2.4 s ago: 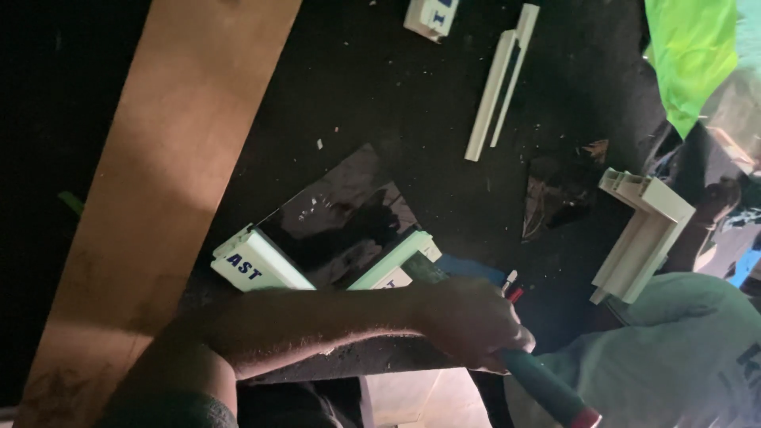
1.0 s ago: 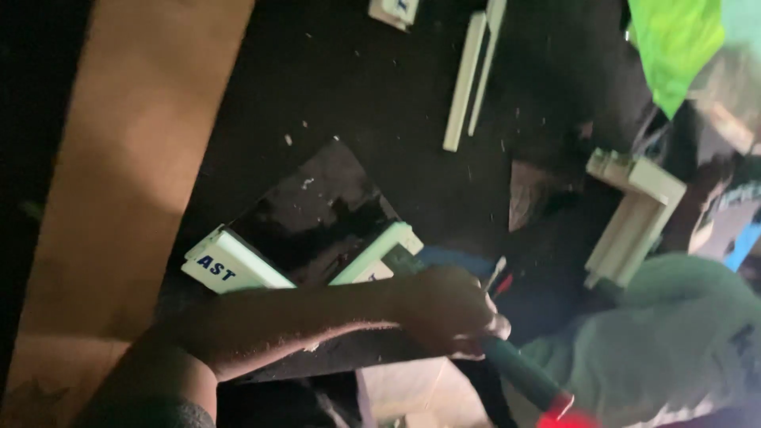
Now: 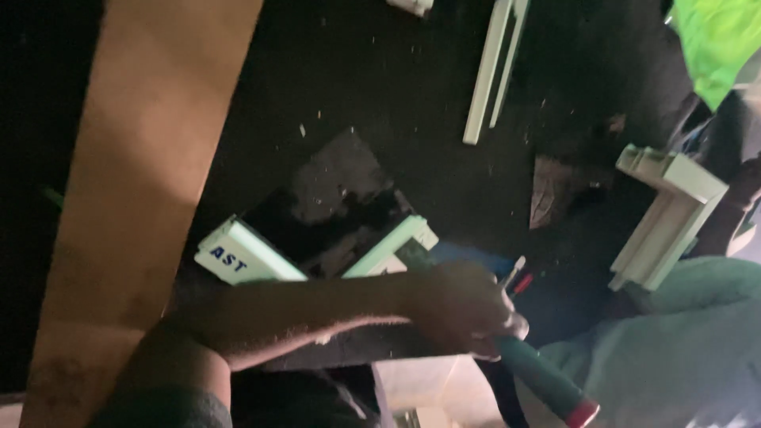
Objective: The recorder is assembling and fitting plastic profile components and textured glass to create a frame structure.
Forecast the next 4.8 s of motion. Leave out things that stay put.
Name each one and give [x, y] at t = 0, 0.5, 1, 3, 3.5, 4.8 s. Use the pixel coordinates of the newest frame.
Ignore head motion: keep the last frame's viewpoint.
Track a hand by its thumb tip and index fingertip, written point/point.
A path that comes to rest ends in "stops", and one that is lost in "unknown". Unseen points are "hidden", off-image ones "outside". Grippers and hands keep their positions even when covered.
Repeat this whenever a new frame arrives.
chisel with green and red handle: [493, 333] [493, 328] [495, 323] hidden [509, 194] hidden
red-headed mallet: hidden hidden [551, 342] [414, 302] stops
white I-PLAST corner profile: [321, 321] [321, 321] [321, 321] [321, 321] [321, 321] [328, 295]
white plastic glazing bead: [266, 252] [266, 252] [266, 252] [266, 252] [266, 252] [272, 271]
left hand: [489, 355]/[496, 341] [492, 347]/[494, 333] [492, 342]/[501, 327] [541, 91]/[474, 110] [486, 43]/[457, 28] [308, 243]/[256, 186]

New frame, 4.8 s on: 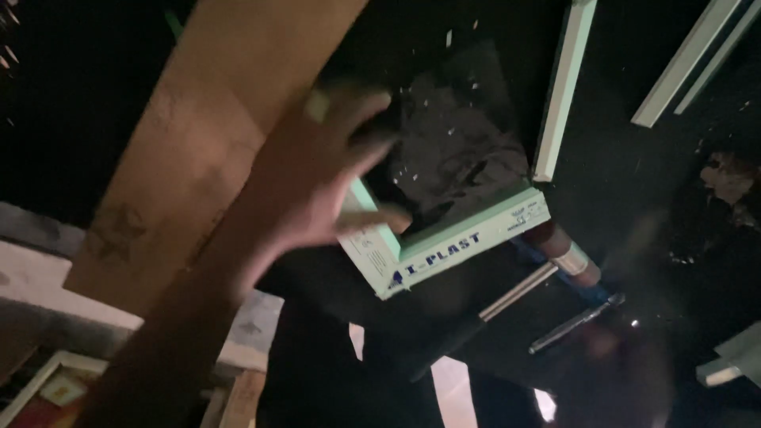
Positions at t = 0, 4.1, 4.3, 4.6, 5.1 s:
chisel with green and red handle: hidden hidden [457, 373] outside outside
white I-PLAST corner profile: [398, 271] [431, 237] [409, 278] [415, 419] outside
white plastic glazing bead: [375, 220] [314, 200] [259, 274] [295, 415] [307, 404]
left hand: [416, 206]/[390, 130] [353, 213]/[314, 178] [357, 242]/[289, 180] [383, 290]/[305, 198] [347, 307]/[322, 241]

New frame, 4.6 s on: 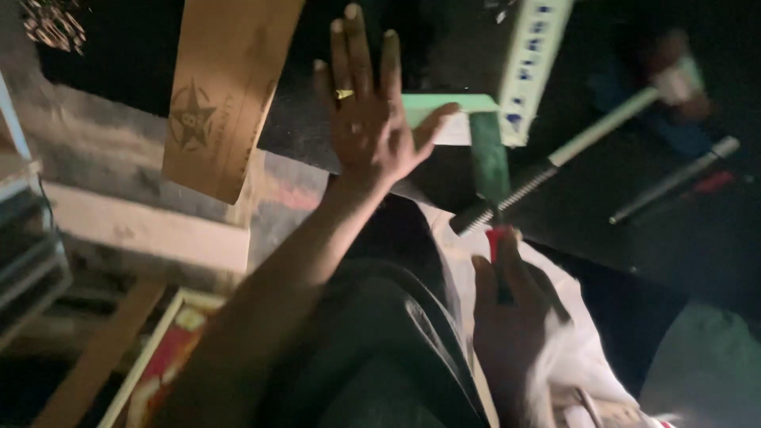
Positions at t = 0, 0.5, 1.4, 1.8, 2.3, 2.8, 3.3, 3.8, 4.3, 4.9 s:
chisel with green and red handle: [497, 220] [467, 231] [476, 216] [481, 193] [477, 196] [490, 181] [476, 180] [461, 183] [446, 161] [452, 165]
red-headed mallet: [606, 125] [606, 125] [606, 125] [606, 125] [606, 125] [606, 125] [606, 125] [606, 125] [606, 125] [561, 142]
white I-PLAST corner profile: [511, 125] [480, 151] [493, 120] [491, 96] [484, 92] [483, 84] [481, 69] [484, 74] [478, 55] [488, 76]
white plastic glazing bead: [428, 103] [419, 139] [439, 111] [439, 86] [419, 83] [414, 66] [413, 63] [404, 70] [382, 57] [396, 83]
left hand: [456, 97]/[388, 16] [426, 141]/[400, 73] [469, 120]/[427, 9] [470, 103]/outside [446, 69]/outside [430, 59]/outside [453, 101]/outside [431, 166]/[459, 48] [452, 122]/[475, 76] [451, 111]/[481, 81]
right hand: [486, 261]/[516, 227] [455, 266]/[480, 243] [469, 254]/[489, 228] [476, 227]/[492, 205] [465, 258]/[481, 213] [491, 222]/[503, 214] [473, 218]/[486, 202] [457, 219]/[469, 203] [450, 217]/[494, 181] [493, 189]/[507, 195]

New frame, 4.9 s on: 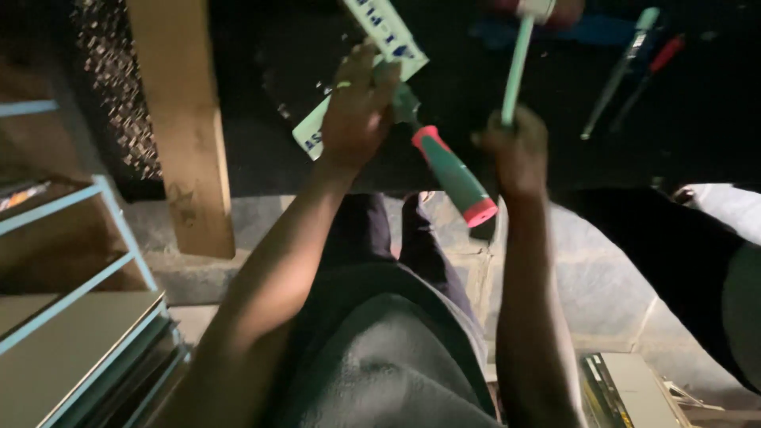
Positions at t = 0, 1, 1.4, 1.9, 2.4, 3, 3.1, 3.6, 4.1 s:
chisel with green and red handle: [426, 140] [455, 124] [447, 124] [464, 96] [396, 79] [413, 54] [400, 45] [460, 64] [365, 180]
red-headed mallet: [518, 65] [501, 268] [518, 265] [554, 221] [572, 49] [526, 46] stops
white I-PLAST corner profile: [402, 57] [412, 62] [400, 64] [409, 58] [402, 77] [428, 56] [428, 56] [407, 55] [443, 46]
white plastic glazing bead: [333, 105] [359, 93] [347, 94] [346, 76] [332, 82] outside outside outside outside
small dark glass pane: [309, 53] [309, 53] [309, 53] [309, 53] [309, 53] [309, 53] [309, 53] [309, 53] [319, 68]
left hand: [399, 101]/[399, 64] [394, 104]/[402, 72] [390, 99]/[396, 67] [386, 87]/[386, 48] [390, 93]/[382, 57] [362, 30]/outside outside [398, 104]/[376, 59] [368, 93]/[345, 71]
right hand: [482, 140]/[499, 138] [450, 279]/[456, 276] [460, 276]/[463, 270] [475, 239]/[475, 232] [523, 111]/[548, 80] [510, 94]/[511, 78] [495, 95]/[499, 76] [502, 86]/[525, 64] [421, 47]/[455, 16]

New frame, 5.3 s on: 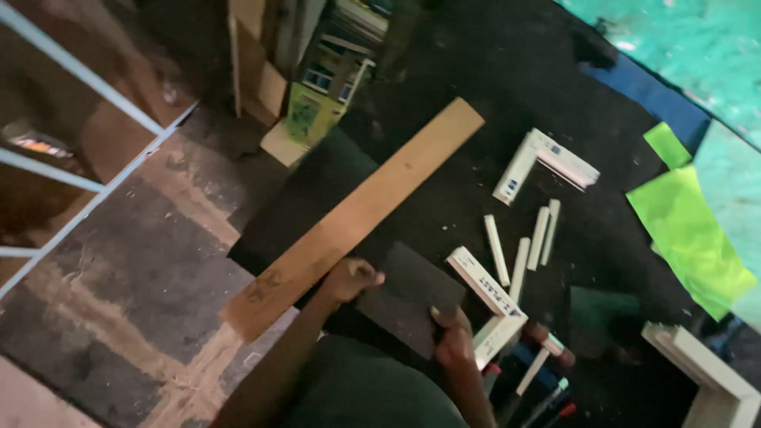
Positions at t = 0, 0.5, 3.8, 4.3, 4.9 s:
white I-PLAST corner profile: [509, 317] [509, 317] [546, 307] [600, 302] [646, 269]
white plastic glazing bead: [496, 250] [496, 250] [562, 254] [628, 258] [637, 226]
white plastic glazing bead: [520, 270] [520, 270] [581, 256] [643, 261] [649, 227]
small dark glass pane: [410, 297] [416, 324] [394, 319] stops
long textured glass sheet: [315, 190] [320, 194] hidden hidden [397, 228]
pair of white plastic strips: [543, 234] [543, 234] [568, 208] [561, 188] [561, 188]
left hand: [378, 273]/[367, 269] [294, 226]/[256, 195] unknown
right hand: [448, 328]/[446, 308] [444, 333]/[445, 322] [537, 279]/[548, 285] [595, 276]/[607, 284] [611, 233]/[641, 237]

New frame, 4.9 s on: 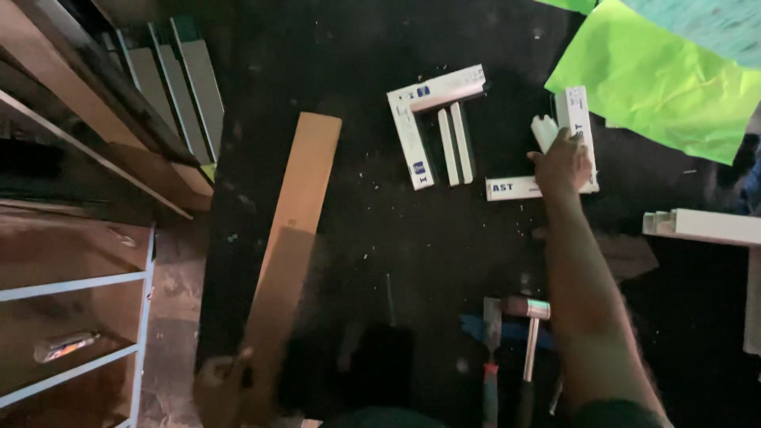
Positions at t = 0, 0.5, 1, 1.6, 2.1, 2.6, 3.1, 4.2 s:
white I-PLAST corner profile: [583, 178] [554, 204] stops
white plastic glazing bead: [541, 137] [517, 175] stops
white plastic glazing bead: [552, 133] [523, 166] stops
small dark glass pane: [375, 360] [375, 360] [378, 338] [389, 295] hidden hidden hidden hidden
long textured glass sheet: [295, 315] [331, 312] [259, 328] [291, 343] [370, 316] [374, 309] [353, 322] [344, 316]
left hand: [249, 360]/[238, 376] [285, 340]/[268, 360] [226, 377]/[225, 394] [258, 379]/[261, 393] [336, 348]/[336, 352] [352, 367]/[343, 353] [355, 408]/[331, 353] [347, 401]/[326, 357]
right hand: [528, 154]/[565, 134] [408, 347]/[419, 324] [344, 421]/[349, 358] [349, 370]/[373, 333] [403, 361]/[412, 336] [416, 341]/[418, 321] [391, 400]/[387, 354] [389, 381]/[386, 349]

